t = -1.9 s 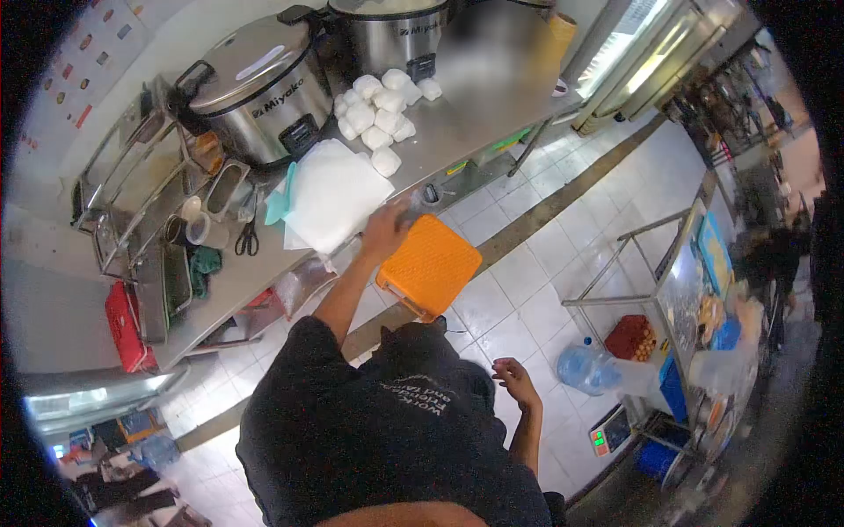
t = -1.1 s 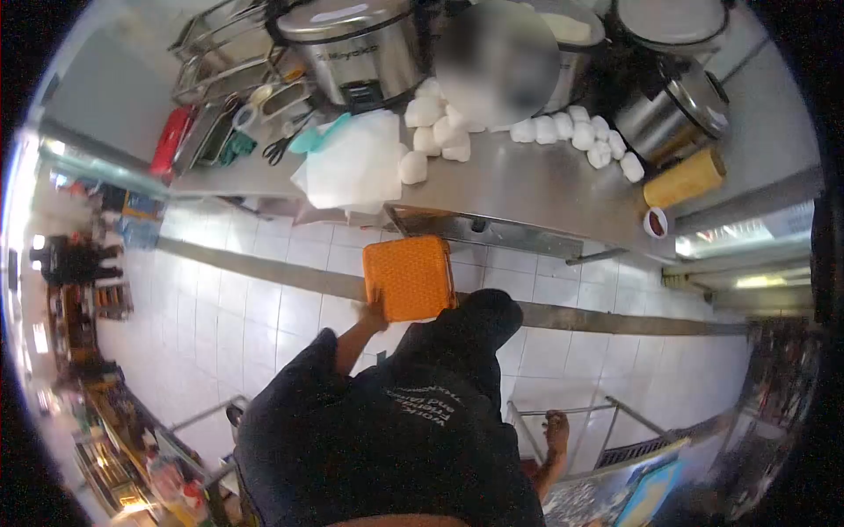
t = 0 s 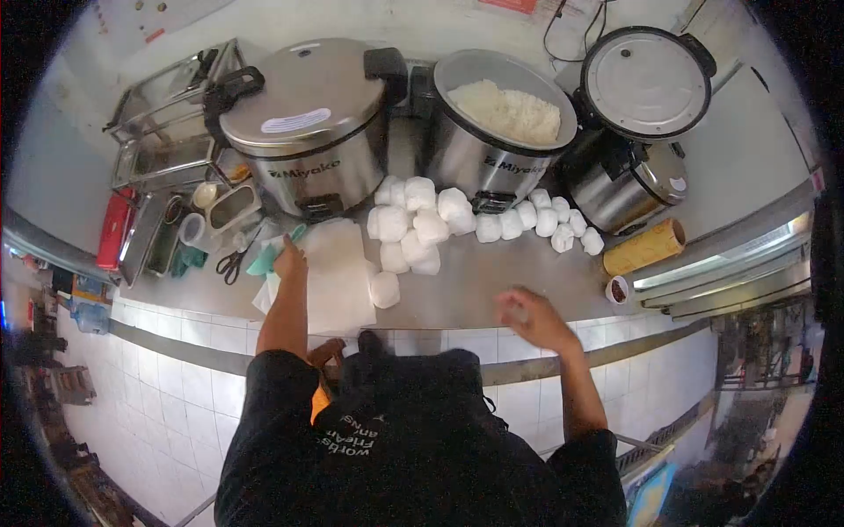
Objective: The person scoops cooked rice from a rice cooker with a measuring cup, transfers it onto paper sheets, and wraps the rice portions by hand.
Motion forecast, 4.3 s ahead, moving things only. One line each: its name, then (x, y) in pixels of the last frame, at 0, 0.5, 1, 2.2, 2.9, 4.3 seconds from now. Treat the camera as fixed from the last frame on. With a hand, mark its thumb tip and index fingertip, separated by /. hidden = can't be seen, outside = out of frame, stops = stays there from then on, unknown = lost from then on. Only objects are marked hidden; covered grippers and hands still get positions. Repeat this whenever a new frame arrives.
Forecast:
teal measuring cup: (270, 254) (259, 268) (334, 216) (435, 116) (461, 90) (471, 96)
white rice paddle: hidden (474, 106) (491, 88) (497, 127) hidden (508, 67)
left hand: (286, 237)/(293, 243) (287, 242)/(284, 246) (368, 212)/(343, 209) (425, 132)/(423, 116) (440, 97)/(440, 85) (458, 106)/(444, 115)
right hand: (502, 320)/(503, 303) (486, 115)/(504, 119) (513, 102)/(516, 100) (507, 123)/(521, 126) (486, 116)/(500, 114) (532, 71)/(540, 83)

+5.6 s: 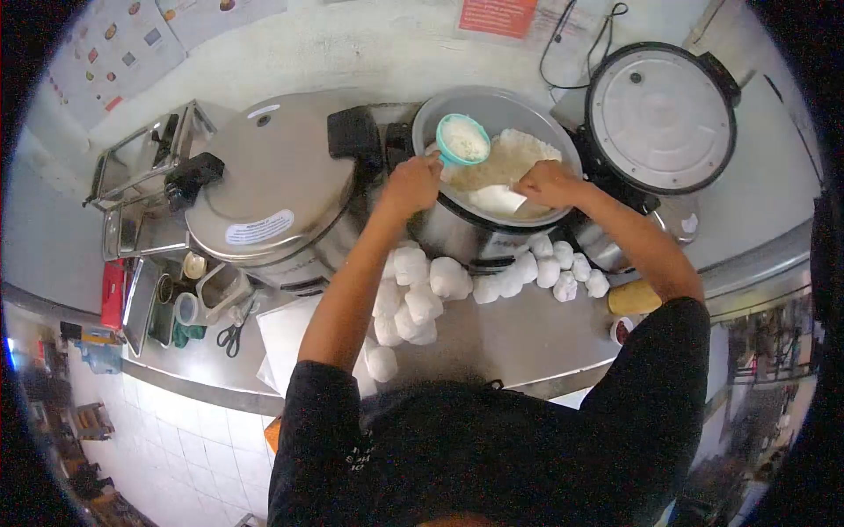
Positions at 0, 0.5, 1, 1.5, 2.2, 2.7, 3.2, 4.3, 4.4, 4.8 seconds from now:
teal measuring cup: (462, 141) (459, 133) (458, 135) (459, 139) (455, 144) (438, 281) (341, 327) (449, 176) (462, 158) (462, 158)
white rice paddle: (500, 200) (512, 123) (468, 133) (471, 138) (510, 205) hidden hidden hidden hidden hidden
white paper rice wrapper: (290, 340) (290, 340) (290, 340) (290, 340) (290, 340) (290, 340) (290, 340) (311, 367) (314, 362) (319, 359)
left hand: (439, 162)/(437, 157) (415, 191)/(428, 172) (421, 194)/(427, 178) (436, 180)/(440, 165) (447, 247)/(437, 221) (356, 396)/(333, 369) (302, 399)/(302, 387) (297, 396)/(284, 359) (293, 389)/(288, 367) (272, 360)/(275, 363)
right hand: (514, 189)/(533, 195) (545, 148)/(546, 149) (487, 148)/(494, 164) (509, 145)/(516, 156) (547, 217)/(526, 211) (398, 349)/(395, 342) (333, 363)/(312, 337) (342, 376)/(336, 366) (320, 394)/(326, 373) (329, 386)/(336, 382)

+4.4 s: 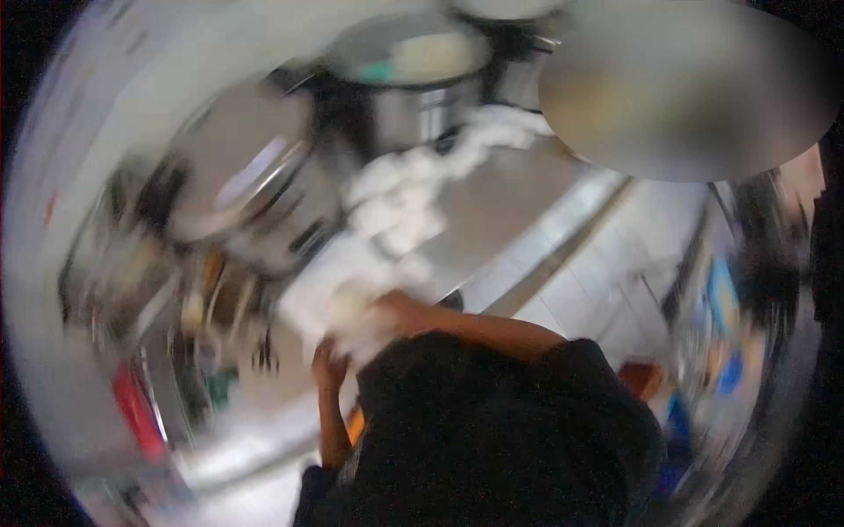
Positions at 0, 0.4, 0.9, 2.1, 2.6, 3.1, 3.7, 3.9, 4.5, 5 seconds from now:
white paper rice wrapper: (353, 314) (358, 306) (343, 319) (351, 320) (350, 321) (355, 316) (350, 318) (355, 310) (355, 321) (422, 239)
left hand: (350, 356)/(333, 336) (314, 332)/(319, 338) (316, 335)/(311, 331) (349, 351)/(337, 335) (327, 340)/(323, 332) (330, 330)/(326, 318) (337, 327)/(325, 313) (339, 323)/(332, 320) (365, 324)/(352, 312) (437, 284)/(390, 234)
right hand: (378, 332)/(371, 309) (381, 315)/(385, 311) (372, 307)/(376, 298) (382, 330)/(377, 322) (383, 331)/(375, 322) (372, 309)/(370, 301) (369, 296)/(364, 281) (370, 293)/(373, 288) (363, 329)/(354, 300) (409, 252)/(409, 240)

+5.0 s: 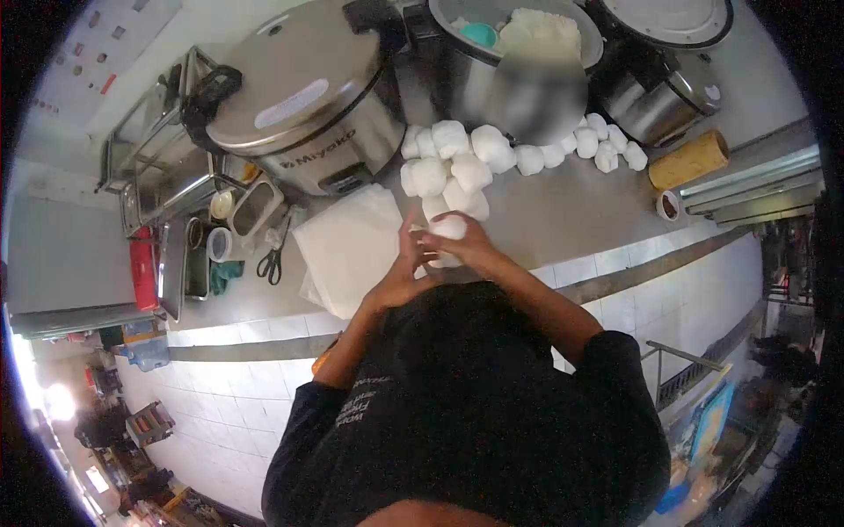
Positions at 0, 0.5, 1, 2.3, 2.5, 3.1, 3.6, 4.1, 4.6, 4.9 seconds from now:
teal measuring cup: (480, 34) (480, 34) (477, 40) (531, 0) outside (501, 17) (494, 20) (498, 25) (488, 18) (490, 16)
white rice paddle: hidden hidden hidden hidden hidden hidden outside (512, 15) (497, 15) (498, 8)
white paper rice wrapper: (448, 229) (495, 189) stops
left hand: (440, 282)/(415, 213) (413, 245)/(406, 222) (438, 178)/(432, 156) (532, 35)/(512, 19) outside/(554, 12) (475, 38)/(480, 34) (471, 48)/(464, 52) (477, 55)/(476, 55) (478, 43)/(478, 37) (474, 45)/(473, 44)
right hand: (426, 239)/(437, 224) (493, 188)/(511, 169) (505, 63)/(510, 54) (558, 23)/(550, 36) (547, 4)/(533, 11) (516, 41)/(523, 38) outside (549, 12)/(566, 28) (528, 31)/(539, 42) (529, 17)/(549, 24)

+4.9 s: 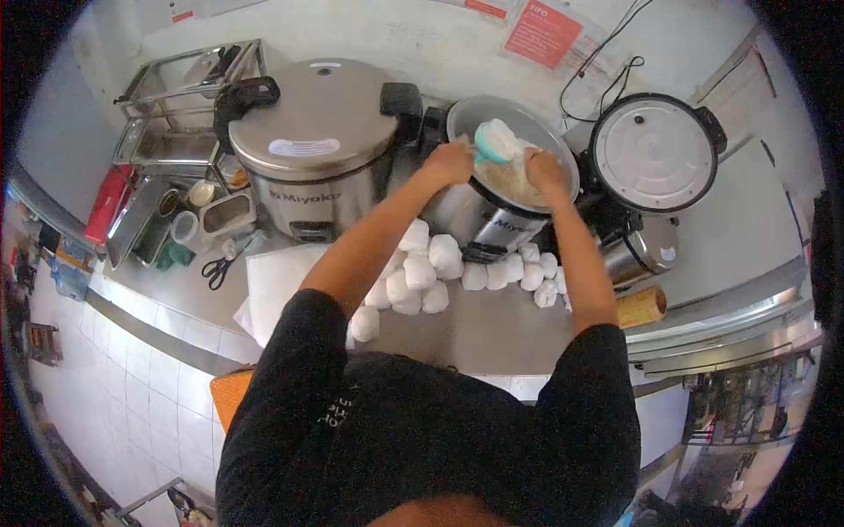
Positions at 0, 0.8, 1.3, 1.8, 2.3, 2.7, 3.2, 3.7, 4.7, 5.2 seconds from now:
teal measuring cup: (492, 144) (372, 263) (301, 305) (372, 243) (493, 156) stops
white rice paddle: (502, 138) (542, 198) stops
white paper rice wrapper: (281, 283) (281, 283) (281, 283) (307, 294) (294, 300) (298, 295) (291, 304) (293, 303) (295, 316) (299, 306)
left hand: (468, 164)/(468, 162) (325, 318)/(301, 282) (263, 340)/(266, 329) (285, 331)/(280, 325) (268, 316)/(266, 316) (278, 315)/(275, 308) (261, 326)/(267, 323) (258, 294)/(252, 282) (280, 316)/(287, 297) (278, 292)/(282, 286)
right hand: (523, 155)/(538, 166) (343, 293)/(327, 292) (301, 320)/(284, 295) (359, 277)/(362, 259) (332, 271)/(343, 256) (311, 326)/(319, 323) (316, 332)/(318, 330) (322, 297)/(330, 289) (315, 333)/(312, 322) (322, 305)/(330, 295)

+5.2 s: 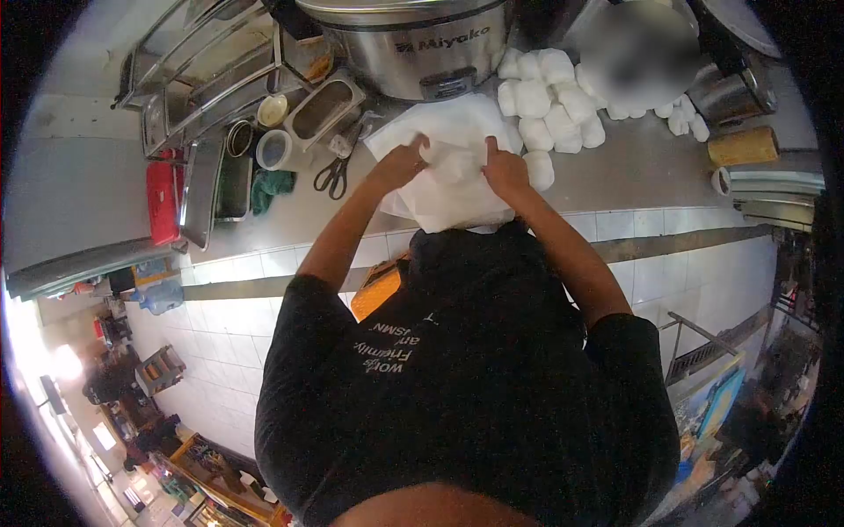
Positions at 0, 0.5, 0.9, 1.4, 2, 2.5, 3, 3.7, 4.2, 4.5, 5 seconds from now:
white paper rice wrapper: (455, 174) (450, 171) (453, 167) (584, 115) (618, 124) (619, 119) (619, 119) (619, 119) (619, 119) (619, 119) hidden
paper-wrapped rice ball: (538, 170) (538, 170) (538, 170) (560, 172) (583, 175) (640, 154) (648, 131) (646, 131) (646, 126) (656, 124) hidden
paper-wrapped rice ball: (679, 121) (679, 121) (679, 121) (679, 121) (679, 121) (679, 121) (679, 121) (667, 136) (657, 118) (669, 117) hidden
left hand: (426, 167)/(426, 159) (430, 170)/(432, 151) (447, 179)/(457, 149) (598, 202)/(582, 125) (594, 189)/(603, 170) (645, 155)/(652, 137) (784, 160)/(785, 146) (763, 156)/(765, 146) (745, 139)/(746, 129) (758, 124)/(757, 109) outside
right hand: (484, 163)/(491, 150) (474, 177)/(477, 180) (460, 175)/(459, 163) (584, 122)/(593, 85) (622, 117)/(638, 114) (645, 150)/(650, 139) (659, 112)/(676, 104) (673, 135)/(683, 135) (642, 127)/(657, 118) (665, 126)/(690, 128) outside

